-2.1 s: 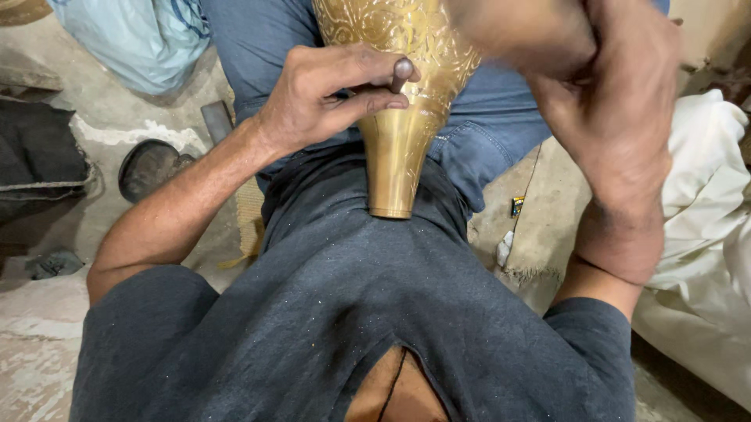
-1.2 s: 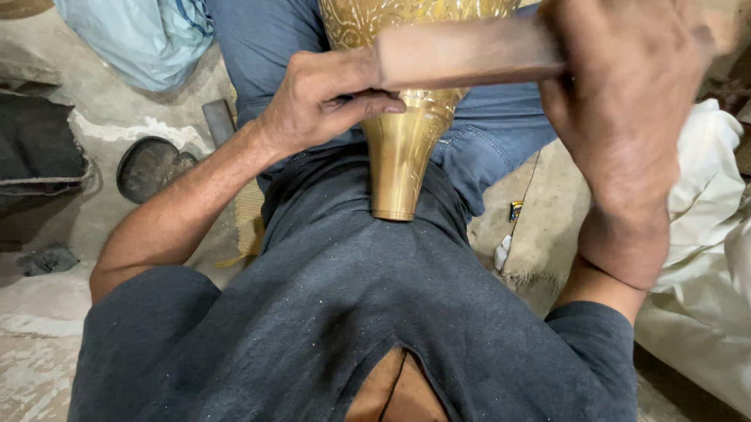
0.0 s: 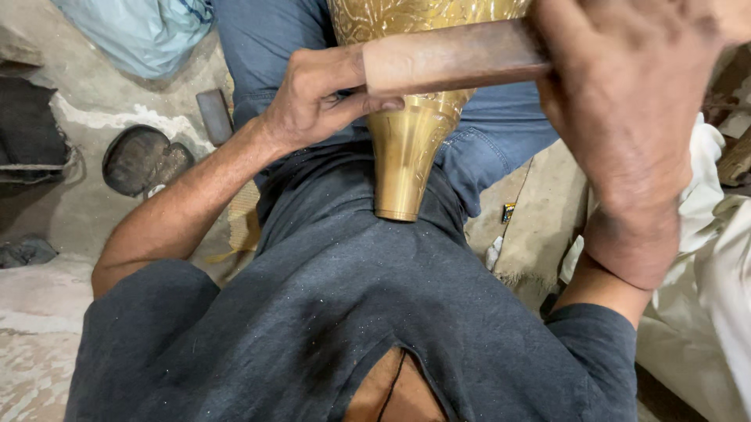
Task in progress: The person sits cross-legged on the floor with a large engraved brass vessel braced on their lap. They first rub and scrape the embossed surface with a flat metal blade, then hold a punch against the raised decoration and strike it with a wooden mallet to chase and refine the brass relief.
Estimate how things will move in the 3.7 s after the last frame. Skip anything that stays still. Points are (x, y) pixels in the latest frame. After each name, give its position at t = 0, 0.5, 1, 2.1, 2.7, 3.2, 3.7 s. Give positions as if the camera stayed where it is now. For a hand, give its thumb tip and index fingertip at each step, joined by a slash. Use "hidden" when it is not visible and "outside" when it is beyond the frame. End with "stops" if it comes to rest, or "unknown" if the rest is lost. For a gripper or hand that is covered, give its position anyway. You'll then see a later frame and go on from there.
wooden mallet stick: (519, 52) (517, 49) (509, 47) (503, 39) (507, 48) (508, 36) (570, 15)
metal chasing punch: hidden hidden hidden (384, 91) hidden hidden (326, 89)
left hand: (394, 108)/(396, 75) (392, 108)/(396, 79) (389, 106)/(391, 79) (389, 106)/(386, 80) (378, 95)/(380, 65) (393, 99)/(390, 62) (376, 77)/(377, 54)
right hand: (571, 81)/(568, 34) (572, 81)/(569, 21) (566, 78)/(562, 20) (566, 94)/(562, 43) (580, 84)/(580, 27) (583, 81)/(581, 23) (584, 57)/(619, 7)

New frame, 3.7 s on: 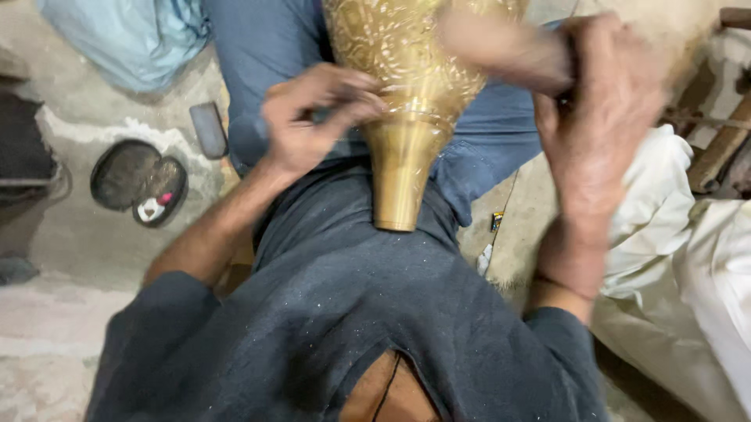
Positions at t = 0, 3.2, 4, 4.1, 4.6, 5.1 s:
wooden mallet stick: (534, 59) (528, 138) (544, 162) (567, 165) (597, 163) (582, 167)
metal chasing punch: (323, 111) outside (551, 111) (551, 118) (555, 137) (555, 134)
left hand: (368, 102)/(369, 82) outside (535, 141)/(550, 111) (531, 143)/(550, 114) (529, 156)/(558, 129) (528, 153)/(557, 125)
right hand: (549, 90)/(574, 52) (443, 228)/(434, 205) (541, 178)/(536, 154) (545, 177)/(560, 158) (564, 169)/(596, 165) (560, 169)/(593, 167)

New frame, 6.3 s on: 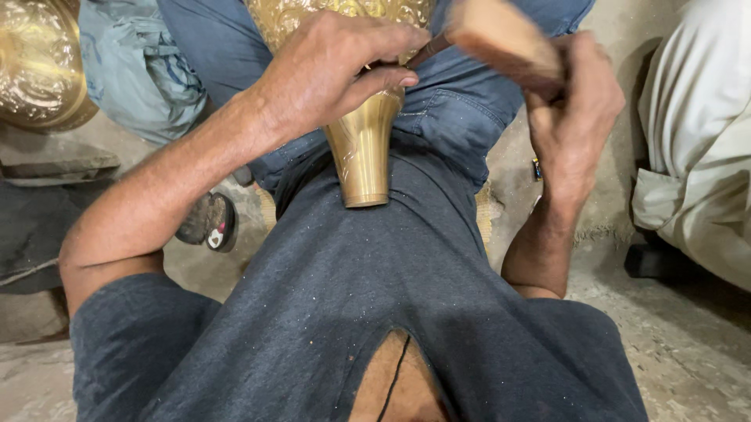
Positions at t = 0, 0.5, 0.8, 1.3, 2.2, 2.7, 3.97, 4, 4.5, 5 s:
wooden mallet stick: (522, 54) (523, 47) (557, 38) (574, 32) (516, 22) (527, 13) outside (470, 12) (464, 8) outside
metal chasing punch: (428, 50) (424, 46) (418, 40) (414, 38) (400, 35) (392, 34) (374, 34) (371, 42) (364, 42) (352, 38)
left hand: (412, 85)/(423, 39) (408, 85)/(412, 44) (399, 81)/(408, 34) (397, 78)/(403, 34) (385, 78)/(390, 31) (379, 77)/(383, 29) (368, 77)/(368, 29) (368, 77)/(366, 30) (360, 75)/(358, 28) (353, 73)/(348, 29)
right hand: (522, 79)/(555, 61) (524, 71)/(556, 48) (539, 78)/(563, 51) (536, 70)/(563, 46) (517, 53)/(553, 31) (521, 50)/(548, 13) (504, 31)/(532, 4) (502, 29)/(529, 5) (520, 41)/(527, 10) (502, 37)/outside

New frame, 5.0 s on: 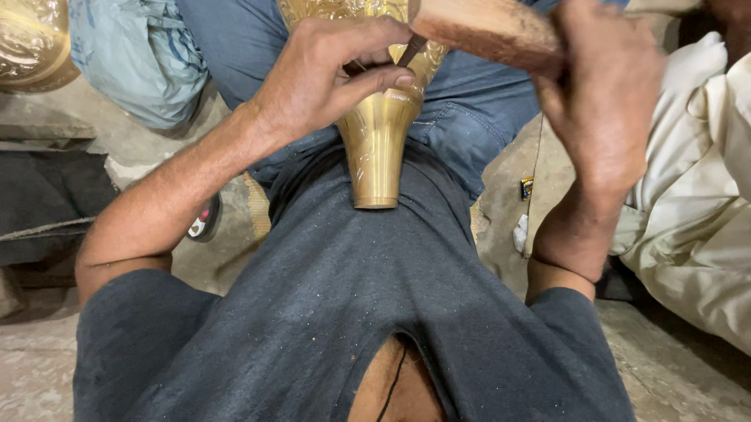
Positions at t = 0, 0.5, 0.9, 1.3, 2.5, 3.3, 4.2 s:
wooden mallet stick: (507, 33) (495, 29) (567, 15) (499, 25) (498, 12) (498, 3) outside
metal chasing punch: (411, 52) (398, 59) (400, 47) (389, 59) (389, 49) (377, 53) (357, 47)
left hand: (405, 83)/(409, 43) (394, 86)/(403, 38) (391, 83)/(394, 38) (388, 86)/(391, 44) (381, 84)/(386, 43) (373, 83)/(378, 44) (355, 84)/(353, 44)
right hand: (537, 71)/(561, 33) (533, 64)/(554, 20) (541, 56)/(560, 4) (533, 59)/(555, 15) (543, 44)/(566, 7) (536, 29)/outside (516, 28)/outside

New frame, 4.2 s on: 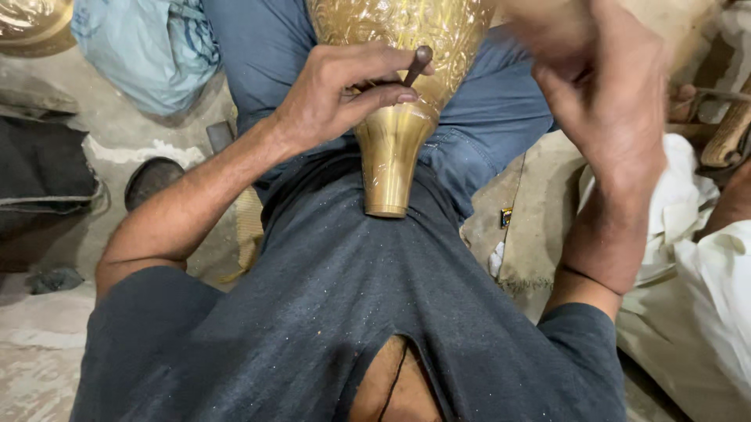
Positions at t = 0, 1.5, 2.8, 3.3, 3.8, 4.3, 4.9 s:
wooden mallet stick: (552, 28) (477, 26) (488, 10) outside outside (461, 2) (449, 3)
metal chasing punch: (417, 67) (376, 65) (366, 54) (362, 57) (357, 59) (352, 59) (348, 59)
left hand: (407, 97)/(413, 64) (377, 95)/(380, 58) (365, 91)/(370, 52) (364, 91)/(366, 53) (360, 91)/(364, 59) (354, 90)/(360, 58) (356, 93)/(355, 58)
right hand: (552, 73)/(578, 22) (528, 62)/(543, 23) (524, 62)/(534, 19) (525, 51)/(528, 4) (515, 49)/(513, 16) (522, 49)/(517, 13) (502, 38)/outside

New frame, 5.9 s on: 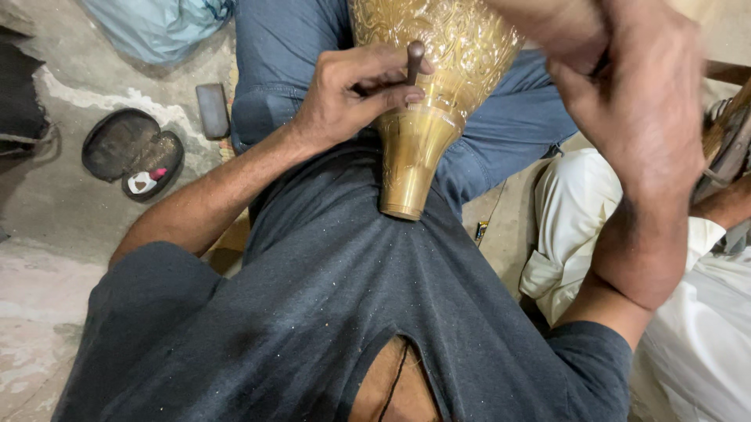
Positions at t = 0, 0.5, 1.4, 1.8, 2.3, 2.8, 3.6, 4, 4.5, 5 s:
engraved brass vase: (429, 84) (429, 84) (429, 84) (429, 84) (429, 84) (429, 84) (429, 84) (429, 84) (429, 84) (497, 48)
wooden mallet stick: (561, 26) (555, 27) (514, 23) (507, 29) (494, 27) (476, 23) (508, 18) (476, 20) (630, 46) (554, 126)
metal chasing punch: (414, 63) (407, 62) (399, 65) (395, 73) (393, 76) (390, 72) (384, 67) (381, 72) (334, 72) (372, 107)
left hand: (415, 99)/(420, 70) (412, 97)/(417, 64) (407, 95)/(409, 67) (404, 96)/(408, 73) (401, 98)/(405, 78) (399, 95)/(398, 78) (398, 95)/(397, 76) (393, 93)/(396, 74) (356, 81)/(353, 59) (397, 94)/(397, 81)
right hand: (573, 79)/(592, 28) (576, 81)/(585, 49) (574, 71)/(578, 35) (565, 68)/(566, 25) (551, 67)/(570, 29) (557, 64)/(571, 34) (544, 59)/(565, 31) (554, 58)/(569, 23) (586, 93)/(658, 58) (447, 196)/(429, 175)

